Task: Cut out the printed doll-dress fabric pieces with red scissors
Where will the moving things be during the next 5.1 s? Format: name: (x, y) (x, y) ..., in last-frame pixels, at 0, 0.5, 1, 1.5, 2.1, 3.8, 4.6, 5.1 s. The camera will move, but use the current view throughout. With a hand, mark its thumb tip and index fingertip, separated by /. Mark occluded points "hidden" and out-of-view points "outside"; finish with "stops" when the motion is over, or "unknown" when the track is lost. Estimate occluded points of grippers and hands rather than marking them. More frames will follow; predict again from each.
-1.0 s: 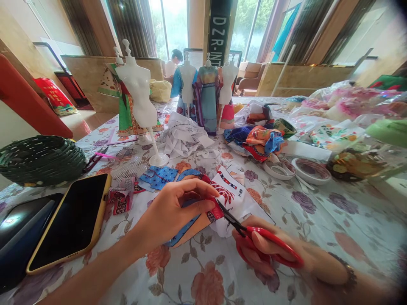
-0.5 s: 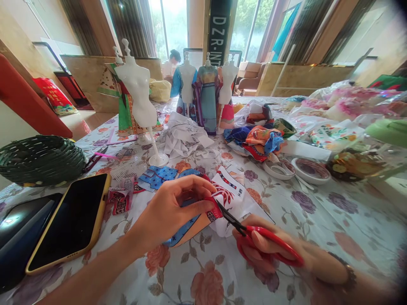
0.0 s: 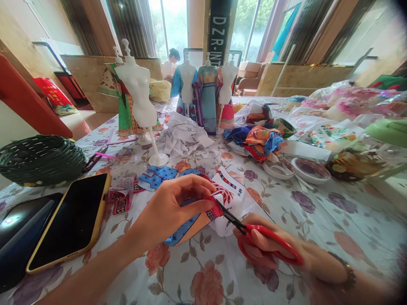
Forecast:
red-handled scissors: (254, 236) (255, 235) (253, 230) (241, 195) (255, 184) (249, 188) (242, 197) (261, 184)
printed doll-dress fabric sheet: (207, 208) (207, 207) (205, 212) (203, 214) (199, 191) (200, 186) (202, 189) (202, 188)
left hand: (217, 203)/(215, 193) (216, 201)/(214, 194) (214, 205)/(214, 208) (207, 235)/(212, 205) (197, 192)/(199, 198) (198, 184)/(205, 179) (205, 190)/(207, 183) (207, 197)/(206, 185)
right hand: (247, 234)/(267, 257) (250, 232)/(270, 257) (248, 226)/(261, 254) (228, 204)/(231, 189) (242, 183)/(252, 185) (235, 190)/(247, 192) (231, 198)/(244, 198) (242, 180)/(249, 182)

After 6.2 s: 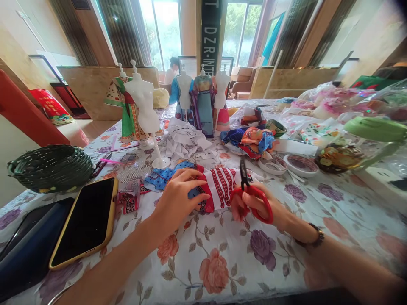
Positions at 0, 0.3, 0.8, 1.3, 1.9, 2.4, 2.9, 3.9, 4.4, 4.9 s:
red-handled scissors: (249, 193) (241, 207) (242, 216) (241, 195) (248, 189) (247, 191) (239, 218) stops
printed doll-dress fabric sheet: (205, 187) (204, 187) (204, 187) (206, 181) stops
left hand: (208, 194)/(210, 186) (210, 208)/(212, 192) (209, 201)/(209, 201) (211, 196)/(213, 195) (204, 189)/(212, 192) (203, 188)/(206, 188) (204, 186)/(208, 186) (208, 186)/(211, 187) (208, 189)/(213, 190) (208, 189)/(214, 191)
right hand: (238, 194)/(242, 216) (232, 192)/(244, 227) (227, 200)/(242, 235) (234, 183)/(235, 211) (238, 185)/(222, 195) (235, 186)/(233, 207) (225, 203)/(244, 241) (228, 202)/(241, 239) (227, 206)/(241, 241) (226, 208)/(244, 243)

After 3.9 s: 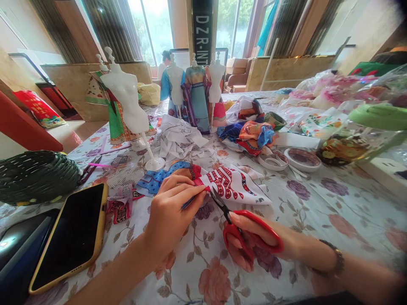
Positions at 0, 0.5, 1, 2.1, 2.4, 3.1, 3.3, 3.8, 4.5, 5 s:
red-handled scissors: (239, 226) (241, 227) (241, 227) (241, 224) (241, 227) (241, 234) stops
left hand: (204, 191)/(208, 191) (204, 194)/(210, 196) (204, 194)/(210, 197) (201, 189)/(208, 193) (200, 189)/(206, 196) (204, 197)/(212, 205) (204, 198)/(213, 206) (201, 195)/(211, 204) (194, 193)/(208, 202) (198, 201)/(209, 213)

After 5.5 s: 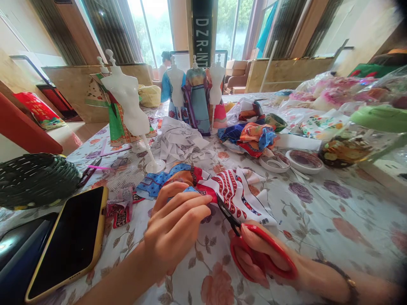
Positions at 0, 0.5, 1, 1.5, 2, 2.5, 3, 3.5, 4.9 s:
left hand: (202, 204)/(212, 217) (200, 205)/(211, 218) (200, 207)/(213, 220) (213, 200)/(213, 200) (210, 198)/(212, 208) (210, 199)/(212, 209) (210, 200)/(212, 210) (209, 199)/(210, 207) (211, 199)/(213, 205)
right hand: (240, 226)/(250, 268) (238, 225)/(248, 268) (242, 225)/(254, 269) (237, 235)/(258, 275) (241, 236)/(254, 278) (240, 238)/(257, 283) (242, 238)/(260, 282) (241, 237)/(265, 283) (243, 236)/(260, 275)

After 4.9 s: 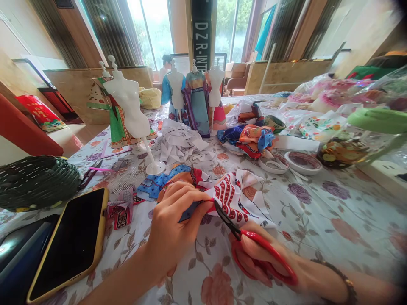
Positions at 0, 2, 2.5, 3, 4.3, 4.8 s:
left hand: (211, 201)/(212, 206) (208, 201)/(211, 207) (209, 202)/(212, 207) (209, 201)/(212, 208) (209, 201)/(209, 202) (207, 199)/(206, 200)

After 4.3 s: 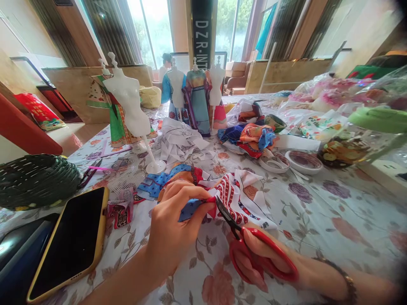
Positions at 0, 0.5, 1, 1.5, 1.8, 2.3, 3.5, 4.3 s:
red-handled scissors: (247, 240) (246, 242) (246, 241) (247, 240) (249, 239) (264, 233) (258, 230) (258, 230)
right hand: (241, 232)/(250, 273) (239, 242)/(258, 279) (236, 240)/(260, 282) (232, 237)/(253, 265) (226, 241)/(253, 247) (241, 239)/(271, 242) (246, 235)/(266, 250) (239, 236)/(273, 251)

